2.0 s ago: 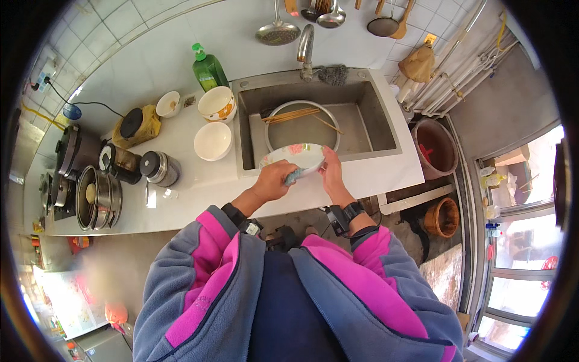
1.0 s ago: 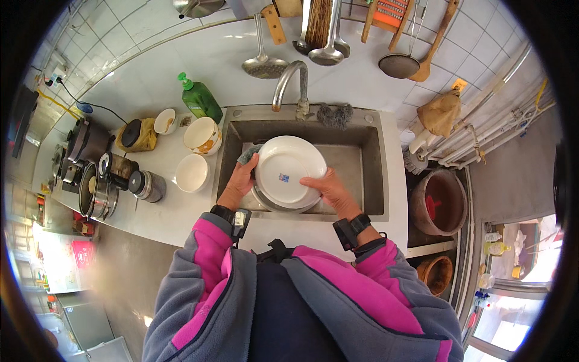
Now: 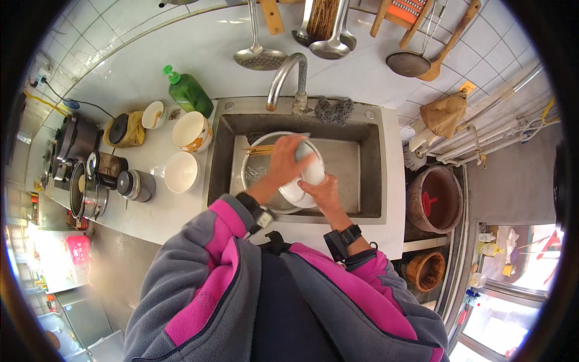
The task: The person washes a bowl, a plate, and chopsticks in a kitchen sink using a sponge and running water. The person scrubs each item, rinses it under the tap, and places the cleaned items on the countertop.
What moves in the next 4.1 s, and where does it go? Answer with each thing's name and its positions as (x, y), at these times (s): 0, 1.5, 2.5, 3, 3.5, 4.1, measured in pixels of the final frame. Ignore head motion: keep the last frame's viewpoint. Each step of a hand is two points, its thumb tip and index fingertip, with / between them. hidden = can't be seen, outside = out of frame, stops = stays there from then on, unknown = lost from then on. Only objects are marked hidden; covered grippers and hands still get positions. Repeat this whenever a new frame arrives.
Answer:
white plate with floral rim: (302, 175) (298, 177) (292, 172) (295, 169) (297, 167) (289, 171)
blue-green sponge cloth: (300, 148) (310, 160) (267, 152) (320, 170) (269, 152) (258, 151)
left hand: (311, 158)/(305, 139) (319, 172)/(317, 156) (271, 148)/(276, 144) (324, 192)/(330, 175) (278, 145)/(276, 149) (262, 145)/(261, 143)

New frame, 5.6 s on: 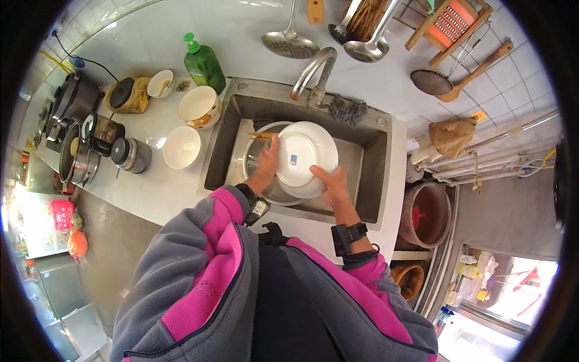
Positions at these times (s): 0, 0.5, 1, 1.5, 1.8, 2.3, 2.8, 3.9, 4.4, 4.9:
white plate with floral rim: (306, 159) (307, 163) (306, 163) (310, 160) (321, 156) (313, 156) (321, 154) (310, 164) (298, 157) (292, 148)
blue-green sponge cloth: hidden (302, 129) (301, 132) (319, 149) (301, 157) (328, 143) (295, 143) (280, 159) (273, 129) (274, 105)
left hand: (274, 137)/(278, 146) (305, 148)/(310, 132) (307, 147)/(309, 128) (320, 178)/(329, 153) (298, 185)/(311, 161) (328, 169)/(337, 145) (296, 168)/(306, 146) (261, 146)/(275, 148) (262, 123)/(269, 121) (271, 104)/(273, 101)
right hand: (310, 170)/(314, 157) (304, 177)/(308, 167) (311, 171)/(314, 161) (336, 157)/(327, 155) (345, 157)/(334, 154) (341, 156)/(333, 152) (347, 157)/(336, 152) (337, 160)/(326, 158) (316, 160)/(313, 153) (308, 151)/(305, 146)

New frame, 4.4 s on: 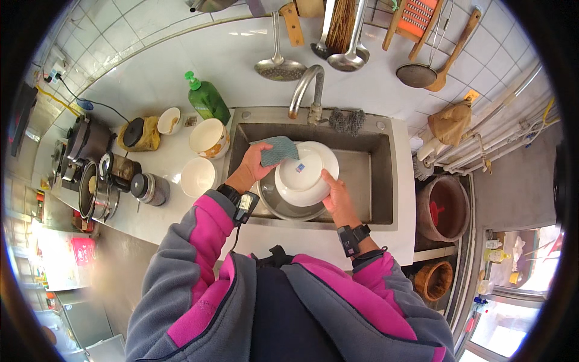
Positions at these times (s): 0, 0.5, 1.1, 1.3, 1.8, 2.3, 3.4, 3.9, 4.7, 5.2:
white plate with floral rim: (307, 173) (300, 165) (298, 161) (297, 156) (292, 159) (293, 156) (287, 158) (284, 165) (278, 149) (285, 161)
blue-green sponge cloth: (280, 150) (277, 126) (278, 123) (275, 117) (284, 114) stops
left hand: (269, 146)/(275, 143) (274, 128)/(276, 124) (274, 126)/(275, 119) (269, 118)/(272, 112) (280, 115)/(283, 108) (276, 119)/(275, 106) (290, 169)/(288, 152) (256, 172)/(264, 170) (249, 156)/(256, 155) (261, 178)/(265, 169)
right hand: (324, 172)/(321, 167) (316, 165)/(312, 162) (314, 162)/(311, 160) (316, 154)/(310, 153) (310, 156)/(304, 155) (309, 154)/(303, 154) (304, 161)/(296, 158) (303, 166)/(296, 161) (293, 143)/(288, 140) (302, 173)/(296, 165)

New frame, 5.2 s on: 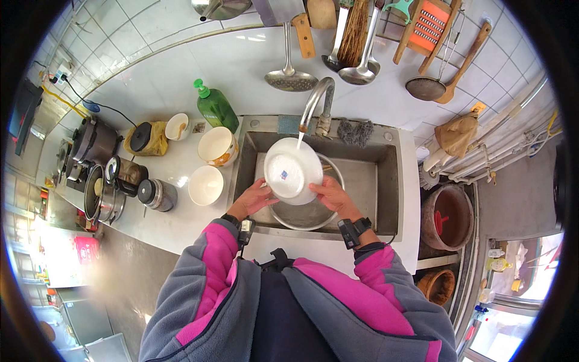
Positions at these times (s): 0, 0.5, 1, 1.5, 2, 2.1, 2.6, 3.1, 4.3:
white plate with floral rim: (293, 171) (324, 160) (298, 149) (289, 152) (294, 161) (294, 162) (281, 165) (287, 183) (297, 178)
left hand: (269, 187)/(272, 178) (297, 167)/(294, 159) (272, 146)/(275, 144) (280, 148)/(273, 142) (305, 186)/(308, 178) (305, 192)/(308, 186) (278, 199)/(277, 195) (277, 203)/(267, 186) (295, 204)/(298, 197)
right hand: (310, 184)/(304, 175) (349, 173)/(343, 165) (326, 153)/(322, 149) (315, 160)/(308, 159) (315, 169)/(315, 158) (315, 175)/(317, 160) (304, 181)/(301, 165) (310, 191)/(307, 177) (315, 178)/(310, 174)

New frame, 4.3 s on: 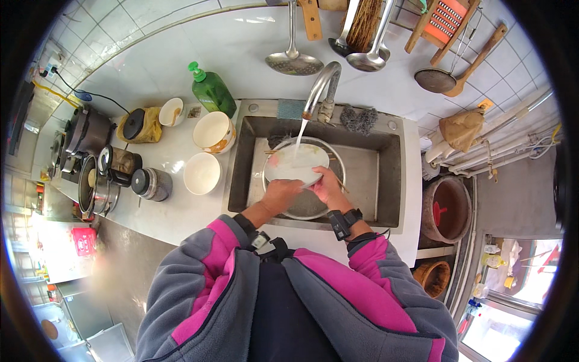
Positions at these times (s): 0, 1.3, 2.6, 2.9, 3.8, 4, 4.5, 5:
white plate with floral rim: (297, 166) (293, 165) (301, 156) (300, 157) (297, 177) (300, 179) (277, 195) (217, 225)
left hand: (295, 192)/(298, 186) (281, 168)/(284, 166) (284, 155)/(289, 151) (283, 156)/(289, 153) (279, 175)/(284, 172) (282, 177)/(288, 174) (265, 201)/(269, 201) (215, 250)/(219, 243)
right hand: (316, 166)/(310, 161) (320, 153)/(314, 153) (338, 120)/(340, 122) (340, 118)/(341, 119) (324, 165)/(322, 159) (327, 167)/(325, 161) (315, 177)/(305, 176) (244, 211)/(240, 201)

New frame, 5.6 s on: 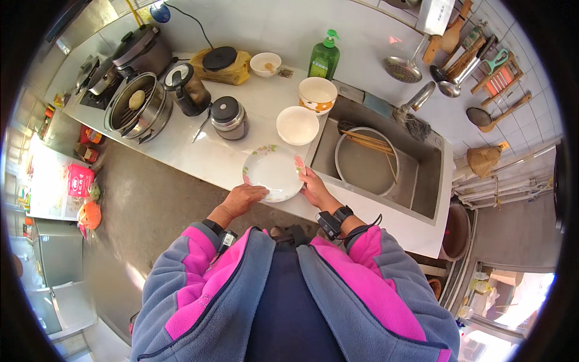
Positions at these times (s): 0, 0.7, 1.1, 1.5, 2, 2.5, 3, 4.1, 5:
white plate with floral rim: (274, 173) (274, 167) (267, 160) stops
bunch of wooden chopsticks: (367, 142) (367, 142) (367, 142) (367, 142) (376, 139) (374, 151) (374, 159) (384, 174) (382, 165)
single wooden chopstick: (391, 167) (391, 167) (391, 167) (391, 167) (391, 167) (381, 173) (397, 160) hidden hidden
left hand: (258, 198)/(264, 194) (282, 196)/(282, 188) (339, 181)/(335, 175) (345, 169)/(340, 165) (352, 151)/(353, 139) (349, 163)/(352, 157) (352, 167)/(354, 167) (364, 189)/(376, 182) (360, 119)/(358, 108)
right hand: (298, 176)/(296, 161) (322, 177)/(318, 171) (376, 174)/(371, 169) (386, 170)/(384, 166) (376, 174)/(381, 170) (370, 183)/(370, 180) (389, 179)/(386, 182) (369, 180)/(367, 181) (364, 181)/(364, 184)

